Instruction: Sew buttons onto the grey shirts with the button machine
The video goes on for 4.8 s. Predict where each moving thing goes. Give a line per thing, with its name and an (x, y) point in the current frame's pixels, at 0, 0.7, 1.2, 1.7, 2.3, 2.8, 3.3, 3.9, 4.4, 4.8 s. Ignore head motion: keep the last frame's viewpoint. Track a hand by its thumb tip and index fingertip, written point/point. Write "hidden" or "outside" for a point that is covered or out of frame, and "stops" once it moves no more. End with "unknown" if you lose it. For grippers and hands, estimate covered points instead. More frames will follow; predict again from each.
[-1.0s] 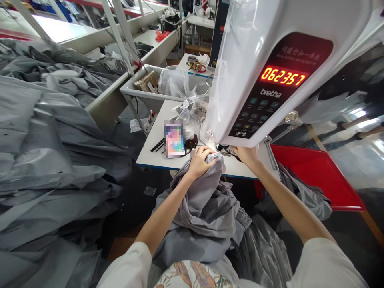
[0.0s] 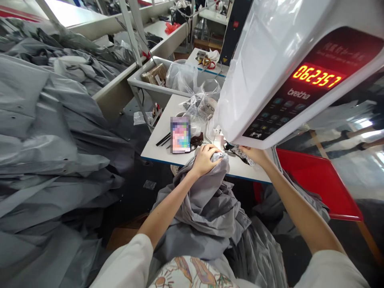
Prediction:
grey shirt: (205, 210) (202, 209) (203, 209) (202, 210) (205, 213) (200, 212) (200, 219) (199, 219) (204, 217) (209, 215)
left hand: (221, 159)/(221, 153) (221, 159)/(221, 153) (221, 158)/(220, 153) (220, 158)/(220, 153) (221, 160)/(221, 153) (221, 160)/(220, 153) (221, 160)/(220, 153) (221, 160)/(220, 153) (221, 161)/(220, 152) (216, 149)/(214, 152)
right hand: (240, 147)/(240, 144) (223, 153)/(224, 156) (221, 151)/(226, 158) (221, 155)/(222, 155) (227, 161)/(224, 162) (225, 160)/(225, 164) (226, 162)/(226, 164) (226, 163)/(225, 164) (226, 164)/(226, 160) (232, 155)/(230, 156)

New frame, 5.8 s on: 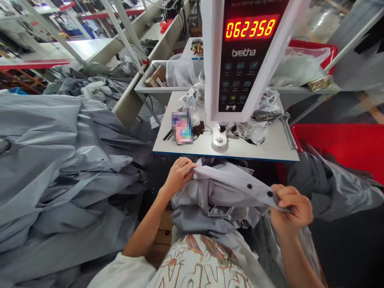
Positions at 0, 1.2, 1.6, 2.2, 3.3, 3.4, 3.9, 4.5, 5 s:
grey shirt: (221, 198) (222, 212) (226, 217) (221, 215) (223, 197) (224, 197) (227, 200) (226, 199) (215, 197)
left hand: (194, 169)/(198, 168) (231, 190)/(236, 193) (243, 196)/(251, 202) (154, 215)/(155, 206) (203, 165)/(199, 172) (205, 165)/(202, 172) (206, 178)/(202, 184) (202, 180)/(199, 187) (204, 181)/(202, 188)

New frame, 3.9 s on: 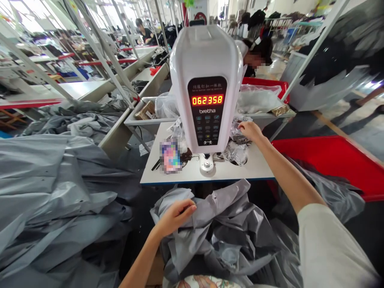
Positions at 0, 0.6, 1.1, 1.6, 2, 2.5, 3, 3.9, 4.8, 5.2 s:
grey shirt: (219, 230) (218, 229) (207, 228) (204, 226) (202, 226) (201, 226) (206, 215) (205, 216) (209, 217) (210, 217)
small dark snap button: hidden hidden (213, 158) (203, 164) (203, 165) (201, 165) hidden hidden hidden hidden
left hand: (195, 208)/(193, 215) (192, 211)/(190, 219) (194, 212)/(192, 220) (192, 212)/(192, 219) (192, 208)/(193, 216) (190, 192)/(189, 199) (198, 163)/(195, 170) (204, 164)/(206, 160) (208, 166)/(207, 162) (208, 166)/(207, 162)
right hand: (242, 129)/(238, 129) (240, 131)/(239, 134) (216, 159)/(214, 159) (207, 163)/(206, 164) (212, 171)/(202, 164) (204, 192)/(208, 197) (210, 161)/(213, 166) (209, 160)/(210, 160) (239, 156)/(236, 156) (237, 156)/(237, 158)

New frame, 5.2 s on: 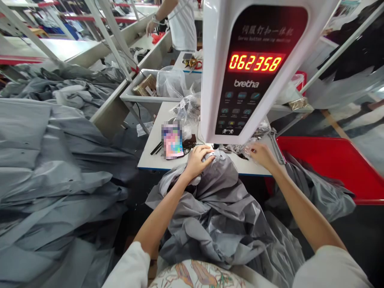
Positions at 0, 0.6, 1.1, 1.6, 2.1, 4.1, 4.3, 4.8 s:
right hand: (246, 149)/(245, 151) (219, 154)/(216, 153) (213, 153)/(212, 152) stops

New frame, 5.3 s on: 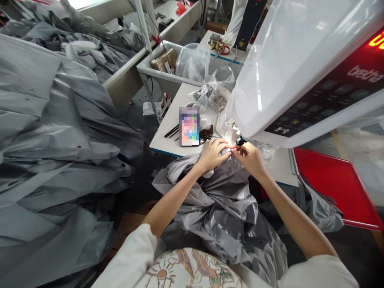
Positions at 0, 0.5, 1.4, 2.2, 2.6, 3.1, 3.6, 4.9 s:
grey shirt: (214, 205) (214, 205) (212, 207) (211, 210) (215, 206) (223, 204) (241, 232) (219, 239)
left hand: (230, 153)/(231, 148) (231, 154)/(231, 148) (231, 154)/(231, 148) (230, 154)/(231, 148) (229, 152)/(227, 144) (225, 144)/(220, 149) (219, 208)/(212, 219) (179, 200)/(181, 196)
right hand: (233, 150)/(234, 152) (231, 151)/(232, 150) (236, 150)/(238, 152) (237, 151)/(237, 152) (237, 148)/(239, 156) (244, 148)/(240, 152) (261, 215)/(260, 225) outside

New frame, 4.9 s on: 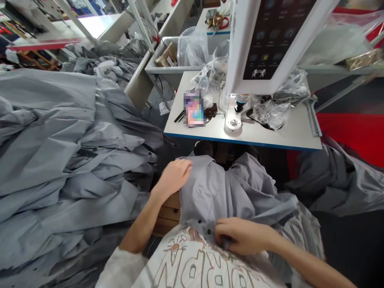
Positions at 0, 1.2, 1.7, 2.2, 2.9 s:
grey shirt: (228, 196) (221, 202) (220, 200) (220, 206) (223, 197)
left hand: (191, 168)/(193, 167) (194, 179)/(196, 178) (210, 177)/(206, 178) (204, 226)/(197, 222) (195, 192)/(195, 196)
right hand: (232, 243)/(222, 247) (254, 199)/(254, 205) (243, 189)/(243, 191) (239, 208)/(239, 200) (259, 204)/(266, 207)

